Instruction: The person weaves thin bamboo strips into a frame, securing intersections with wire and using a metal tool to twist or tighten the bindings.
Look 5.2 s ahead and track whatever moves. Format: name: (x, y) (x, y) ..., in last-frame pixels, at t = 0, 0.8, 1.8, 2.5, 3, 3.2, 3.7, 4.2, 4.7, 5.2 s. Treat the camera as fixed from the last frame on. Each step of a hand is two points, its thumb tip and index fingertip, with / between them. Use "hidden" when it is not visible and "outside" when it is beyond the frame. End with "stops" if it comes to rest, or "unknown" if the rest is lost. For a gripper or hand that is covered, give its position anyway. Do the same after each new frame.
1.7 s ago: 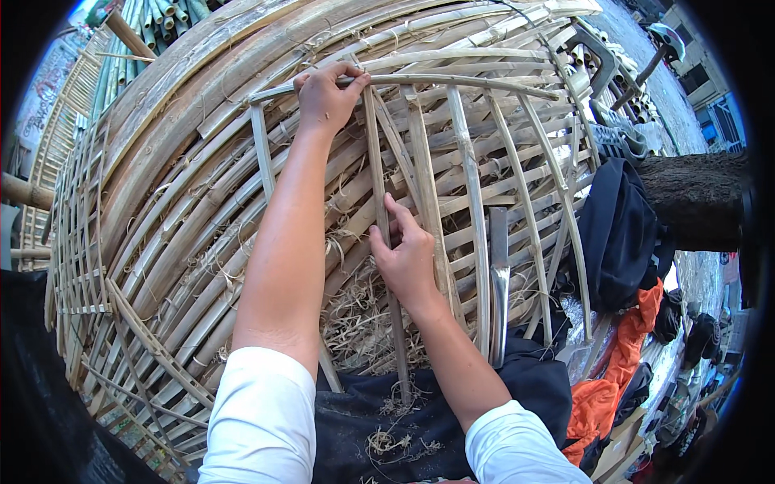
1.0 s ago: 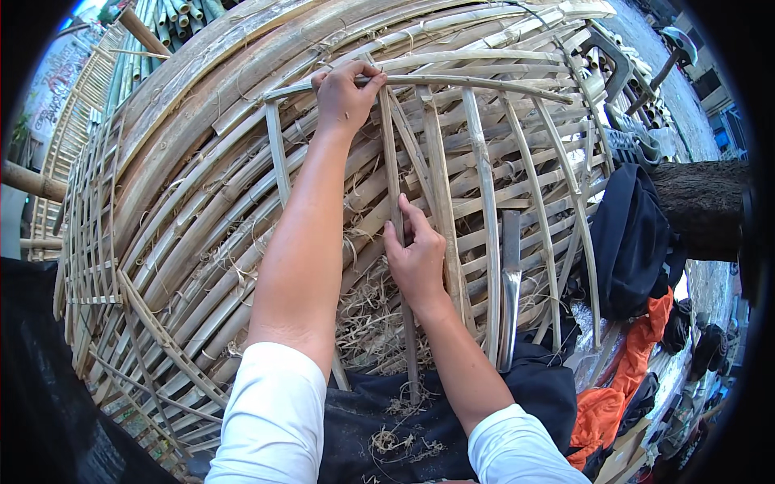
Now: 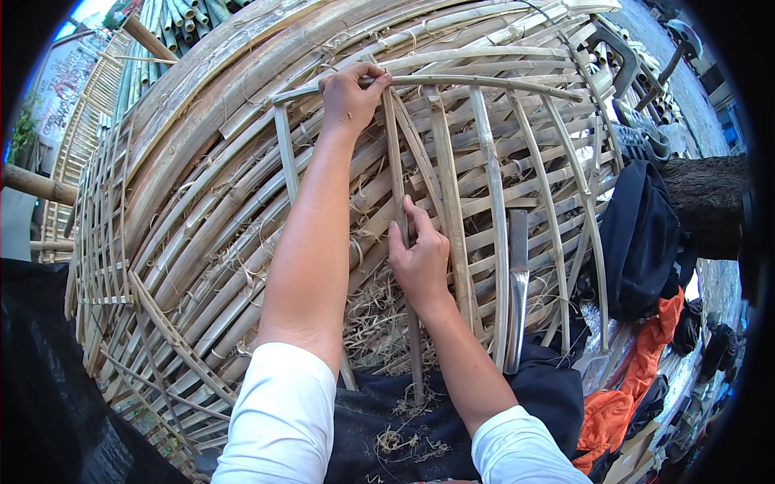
metal-handled flat blade knife: (518, 280) (518, 280) (518, 280) (520, 274) (493, 174) (422, 117) (419, 119) (423, 113) (419, 118) (422, 107)
right hand: (397, 226)/(407, 200) (395, 224)/(408, 200) (473, 274)/(494, 241) (512, 324)/(524, 312) (491, 254)/(512, 213) (436, 183)/(455, 143) (431, 173)/(446, 138) (434, 174)/(444, 142) (432, 173)/(445, 143) (435, 165)/(444, 133)

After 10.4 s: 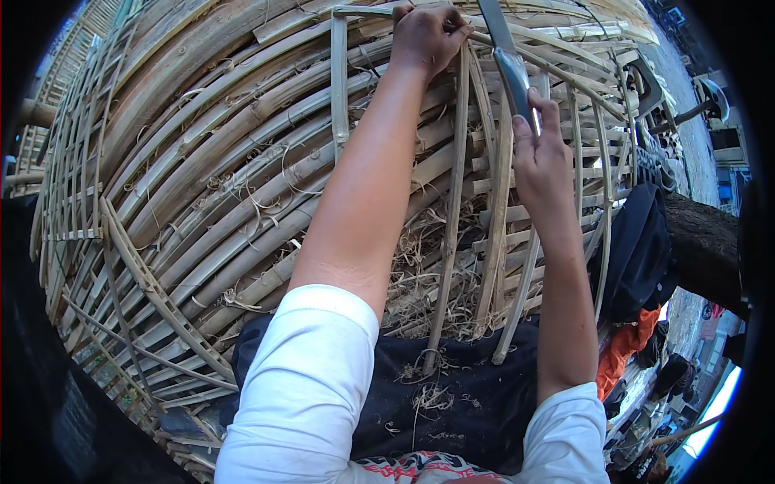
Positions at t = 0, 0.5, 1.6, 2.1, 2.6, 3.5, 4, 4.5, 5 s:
metal-handled flat blade knife: (509, 59) (491, 64) (495, 68) (493, 67) (495, 69) (493, 68) (511, 58) (525, 60) (495, 70)

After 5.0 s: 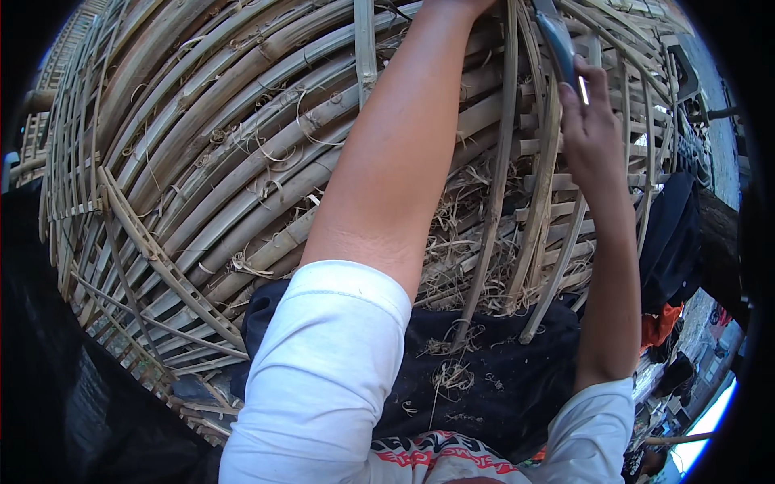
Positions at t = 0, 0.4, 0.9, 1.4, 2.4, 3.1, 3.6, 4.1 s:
metal-handled flat blade knife: (551, 24) (574, 22) (549, 27) (551, 26) (579, 177) (534, 164) (490, 165) (486, 161)
right hand: (579, 85)/(584, 64) (587, 81)/(590, 60) (578, 82)/(581, 59) (580, 79)/(585, 56) (537, 250)/(567, 217) (504, 247)/(536, 209) (480, 241)/(510, 205) (474, 239)/(503, 205)

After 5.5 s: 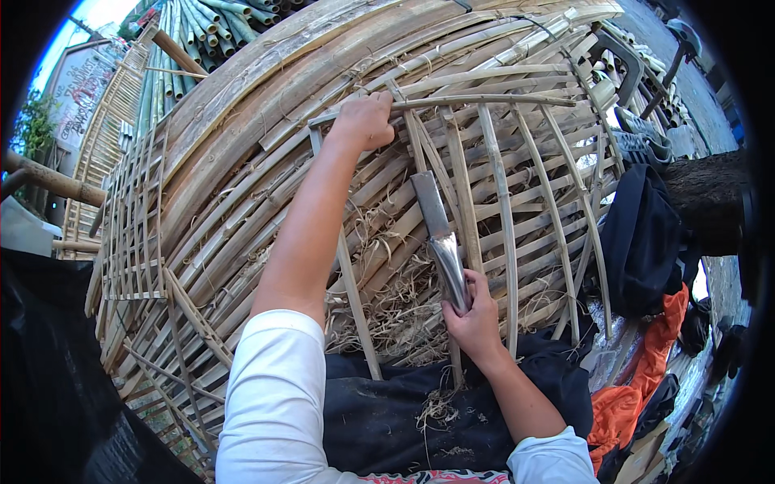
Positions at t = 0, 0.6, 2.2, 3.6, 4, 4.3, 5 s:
metal-handled flat blade knife: (442, 240) (436, 128) (435, 118) (443, 115) (425, 140) (421, 141) (417, 139)
right hand: (446, 302)/(463, 272) (444, 188)/(458, 147) (450, 174)/(453, 145) (449, 197)/(466, 153) (446, 193)/(454, 162) (441, 190)/(451, 158) (432, 187)/(445, 157)

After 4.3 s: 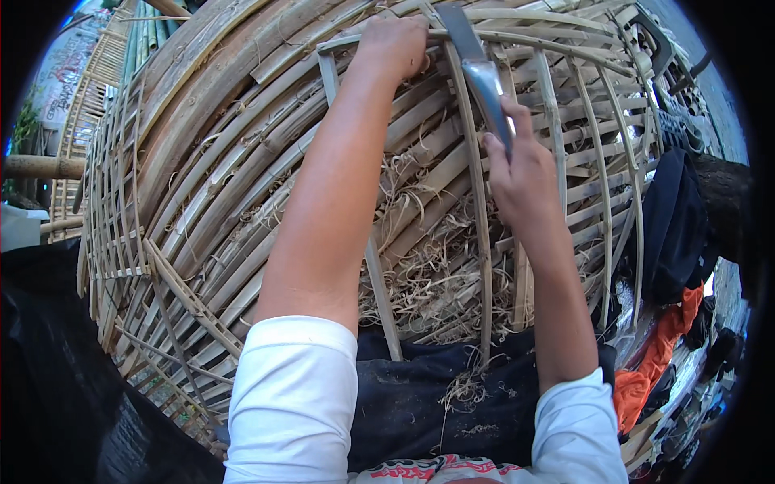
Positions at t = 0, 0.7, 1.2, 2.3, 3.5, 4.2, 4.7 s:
metal-handled flat blade knife: (480, 73) (478, 68) (499, 52) (500, 61) (553, 234) (459, 264) (459, 266)
left hand: (415, 51)/(417, 32) (415, 45)/(412, 28) (420, 47)/(419, 31) (420, 46)/(416, 29) (411, 27)/(410, 2) (436, 36)/(418, 26) (440, 41)/(429, 27)
right hand: (501, 137)/(516, 100) (493, 132)/(512, 98) (494, 131)/(508, 100) (505, 132)/(518, 108) (537, 297)/(556, 270) (481, 302)/(499, 287) (486, 302)/(501, 288)

